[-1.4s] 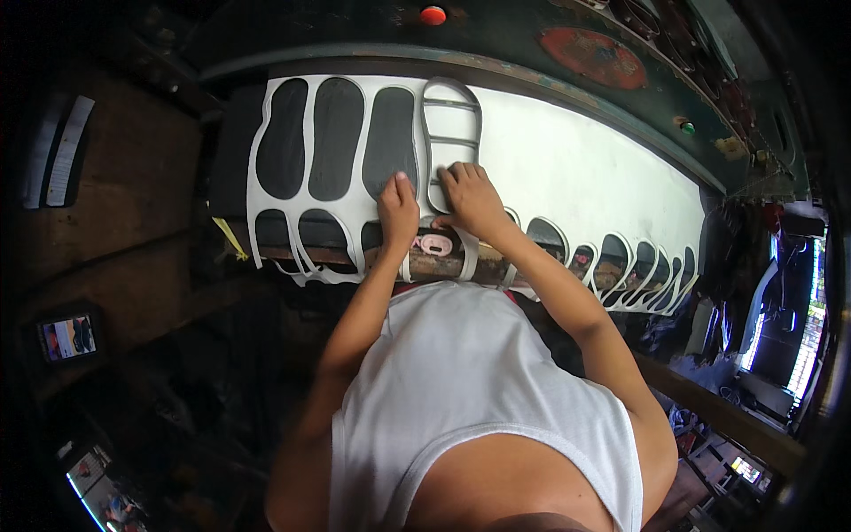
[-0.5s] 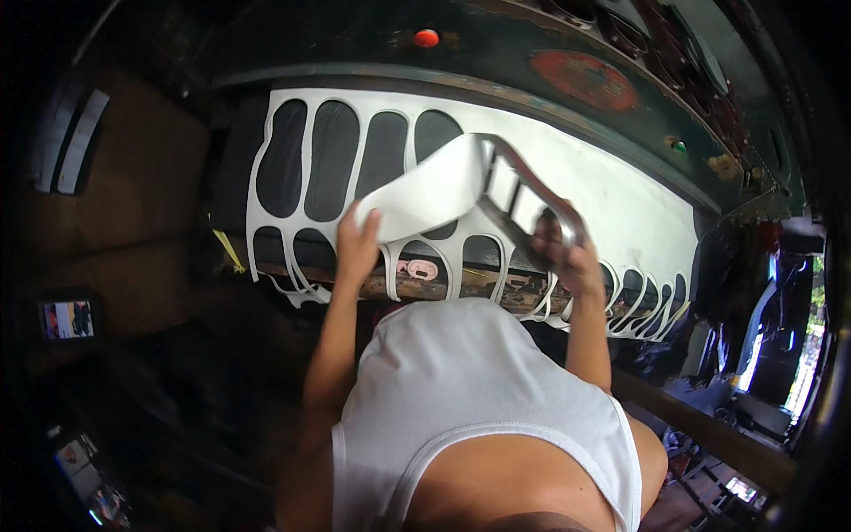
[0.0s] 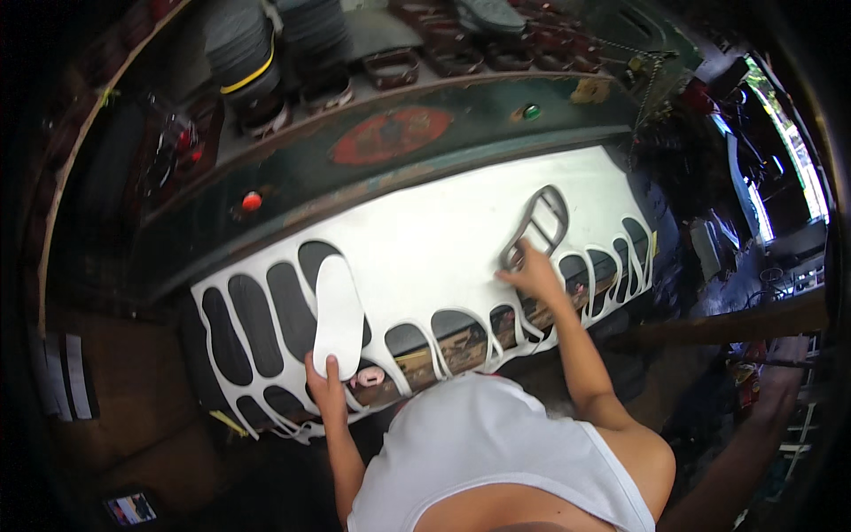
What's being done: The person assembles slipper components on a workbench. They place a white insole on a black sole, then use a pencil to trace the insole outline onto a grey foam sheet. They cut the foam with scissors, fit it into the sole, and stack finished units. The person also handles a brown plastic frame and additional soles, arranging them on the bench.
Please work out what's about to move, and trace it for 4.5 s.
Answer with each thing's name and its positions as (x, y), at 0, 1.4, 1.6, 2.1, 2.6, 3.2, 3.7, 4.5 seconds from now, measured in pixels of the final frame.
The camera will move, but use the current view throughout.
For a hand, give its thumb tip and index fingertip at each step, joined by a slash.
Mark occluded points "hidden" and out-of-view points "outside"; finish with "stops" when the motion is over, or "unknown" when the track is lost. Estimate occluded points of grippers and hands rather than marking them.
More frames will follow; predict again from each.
metal sole-shaped cutting die: (536, 229) (524, 238) (524, 238) (524, 238) (524, 238) (524, 238) (524, 238) (483, 137)
white foam insole: (338, 317) (360, 298) (367, 312) (392, 363) (421, 288) (421, 291) (410, 287) (370, 267)
dark grey rubber soles: hidden (405, 279) (396, 295) (393, 291) (391, 292) (426, 297) (417, 293) (386, 282)
left hand: (328, 356)/(322, 349) (362, 348)/(346, 335) (383, 343)/(362, 317) (379, 326)/(374, 323) (392, 326)/(374, 321) (385, 333)/(372, 315) (384, 340)/(367, 329) (368, 332)/(349, 327)
right hand: (499, 275)/(517, 246) (432, 323)/(432, 321) (433, 330)/(421, 336) (422, 338)/(419, 340) (422, 352)/(413, 347) (455, 281)/(450, 240) (470, 274)/(496, 228) (544, 254)/(511, 180)

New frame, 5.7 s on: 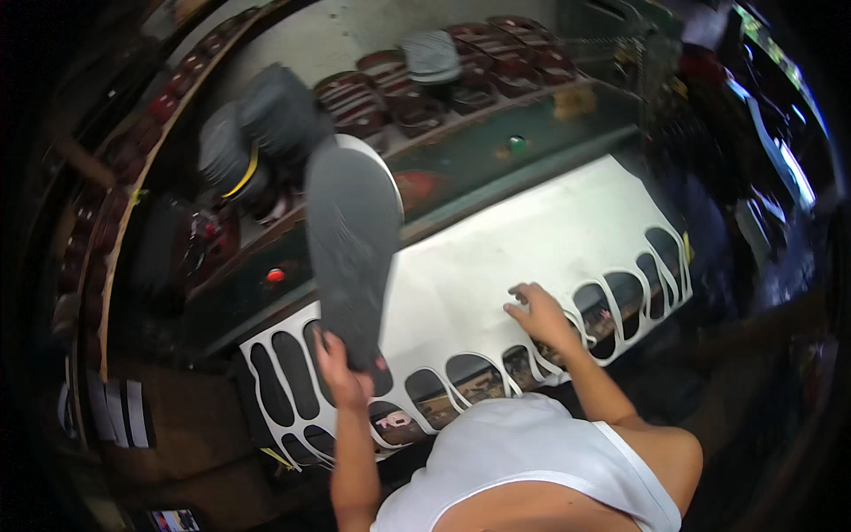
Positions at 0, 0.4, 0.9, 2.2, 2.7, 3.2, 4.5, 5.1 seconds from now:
white foam insole: (379, 166) (367, 96) (369, 107) hidden hidden hidden hidden hidden
dark grey rubber soles: (352, 253) (363, 84) (361, 93) hidden hidden hidden hidden hidden
white foam sheet with cutouts: (472, 299) (496, 272) (486, 305) (526, 345) (711, 503) hidden (787, 380) (761, 228)
left hand: (331, 341)/(332, 322) (317, 99)/(330, 101) (358, 362)/(352, 354) outside unknown
right hand: (495, 302)/(502, 282) (499, 341)/(512, 333) (534, 377)/(540, 388) (687, 518)/(726, 490) unknown

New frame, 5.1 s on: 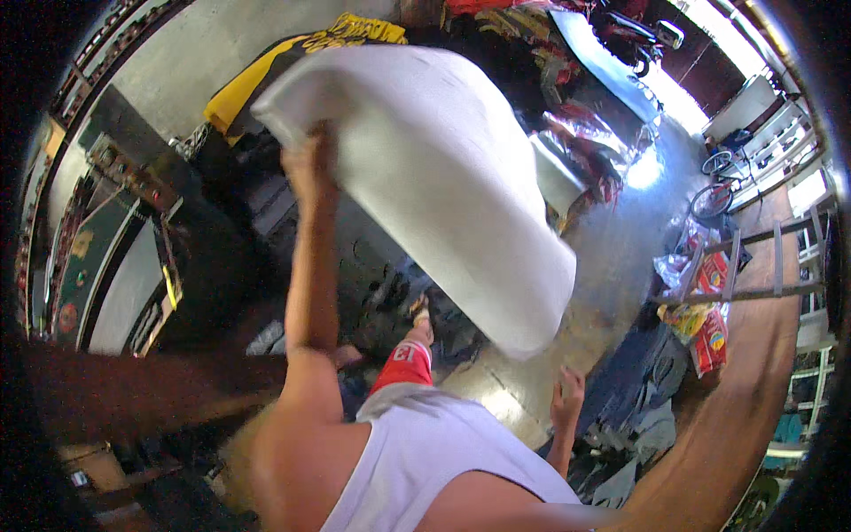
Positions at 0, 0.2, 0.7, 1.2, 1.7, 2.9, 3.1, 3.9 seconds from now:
white foam sheet with cutouts: (432, 180) (351, 72) (277, 82) stops
left hand: (323, 134)/(321, 127) (217, 80)/(215, 74) (316, 193)/(321, 199) (479, 476)/(485, 477) (427, 474)/(427, 471) (266, 525)/(269, 519) (227, 511)/(230, 507) (123, 401)/(121, 397)
right hand: (556, 381)/(561, 367) (548, 363)/(549, 354) (553, 353)/(551, 354) (570, 276)/(568, 281) (492, 323)/(491, 320) (293, 441)/(300, 438) (258, 426)/(265, 424) (138, 390)/(140, 387)

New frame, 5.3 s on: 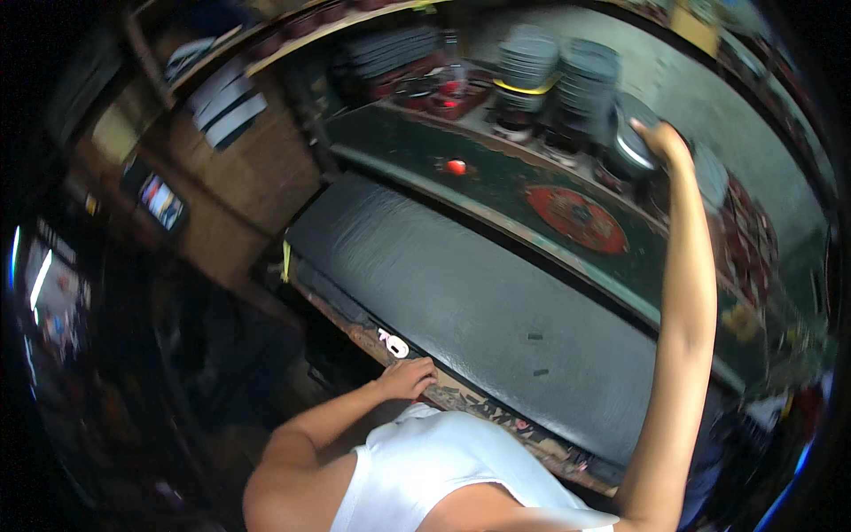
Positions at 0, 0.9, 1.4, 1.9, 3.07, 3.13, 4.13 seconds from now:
white foam insole: (630, 149) (636, 150) (649, 149) (478, 345) (484, 375) stops
dark grey rubber soles: (636, 129) (639, 134) (658, 119) (535, 358) (534, 366) stops
thin yellow pencil: hidden hidden hidden (431, 346) (472, 355) stops
left hand: (433, 383)/(432, 377) (439, 366)/(437, 359) (425, 360)/(426, 350) (434, 335)/(440, 324) (487, 353)/(482, 351) stops
right hand: (626, 120)/(651, 135) (633, 113)/(657, 128) (658, 110)/(660, 125) (528, 356)/(522, 358) (488, 380)/(509, 340) stops

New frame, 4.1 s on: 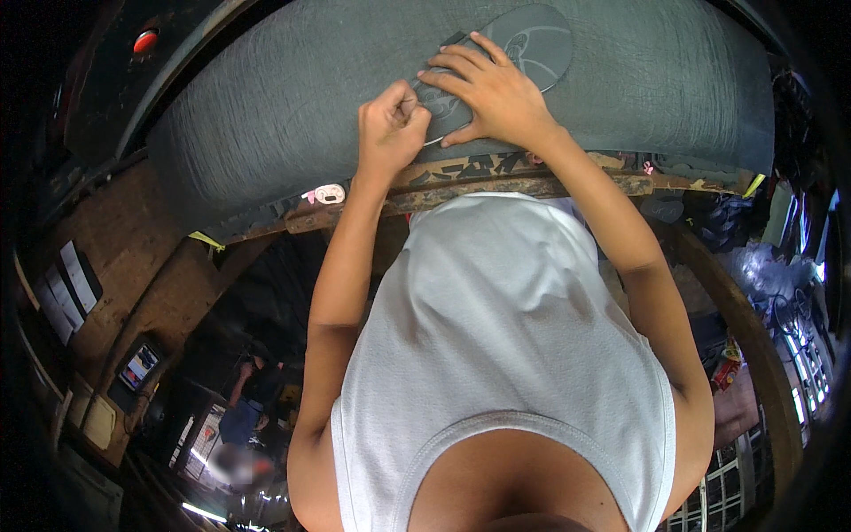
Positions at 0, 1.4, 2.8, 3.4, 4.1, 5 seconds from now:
white foam insole: (433, 141) hidden hidden hidden hidden (395, 120)
thin yellow pencil: (398, 122) (409, 122) (407, 130) (412, 130) (417, 130) (319, 135)
left hand: (413, 106)/(406, 113) (426, 108)/(416, 118) (428, 98)/(422, 98) (434, 107)/(422, 117) (437, 105)/(427, 113) (330, 109)/(319, 123)
right hand: (447, 135)/(424, 73) (447, 133)/(422, 71) (446, 133)/(423, 61) (448, 132)/(428, 61) (449, 130)/(430, 61) (477, 91)/(441, 51)

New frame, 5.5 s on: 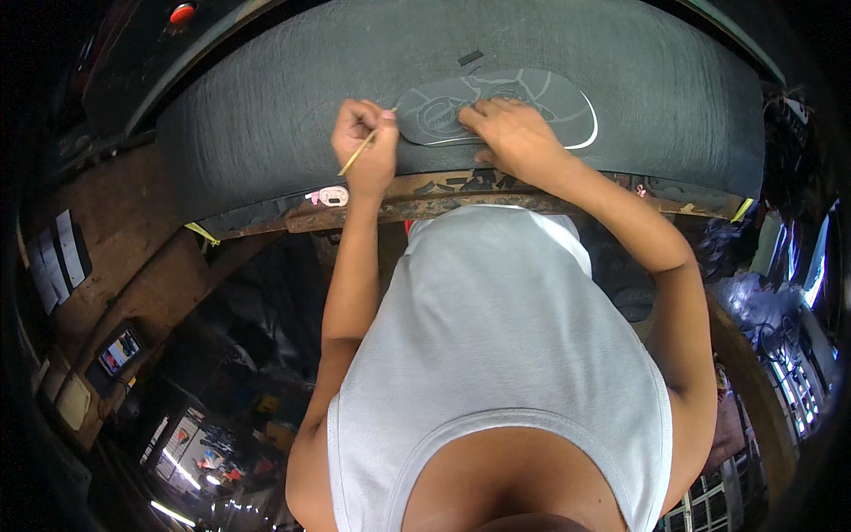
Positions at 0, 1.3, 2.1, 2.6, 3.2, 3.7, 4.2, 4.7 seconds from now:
thin yellow pencil: (366, 142) (410, 146) (412, 143) (424, 132) (410, 139) (425, 131) stops
left hand: (389, 111)/(375, 123) (428, 127)/(420, 133) (431, 123)/(423, 129) (438, 118)/(430, 122) (431, 120)/(423, 124) (445, 108)/(435, 116) stops
right hand: (483, 155)/(469, 119) (462, 137)/(450, 78) (464, 137)/(448, 78) unknown

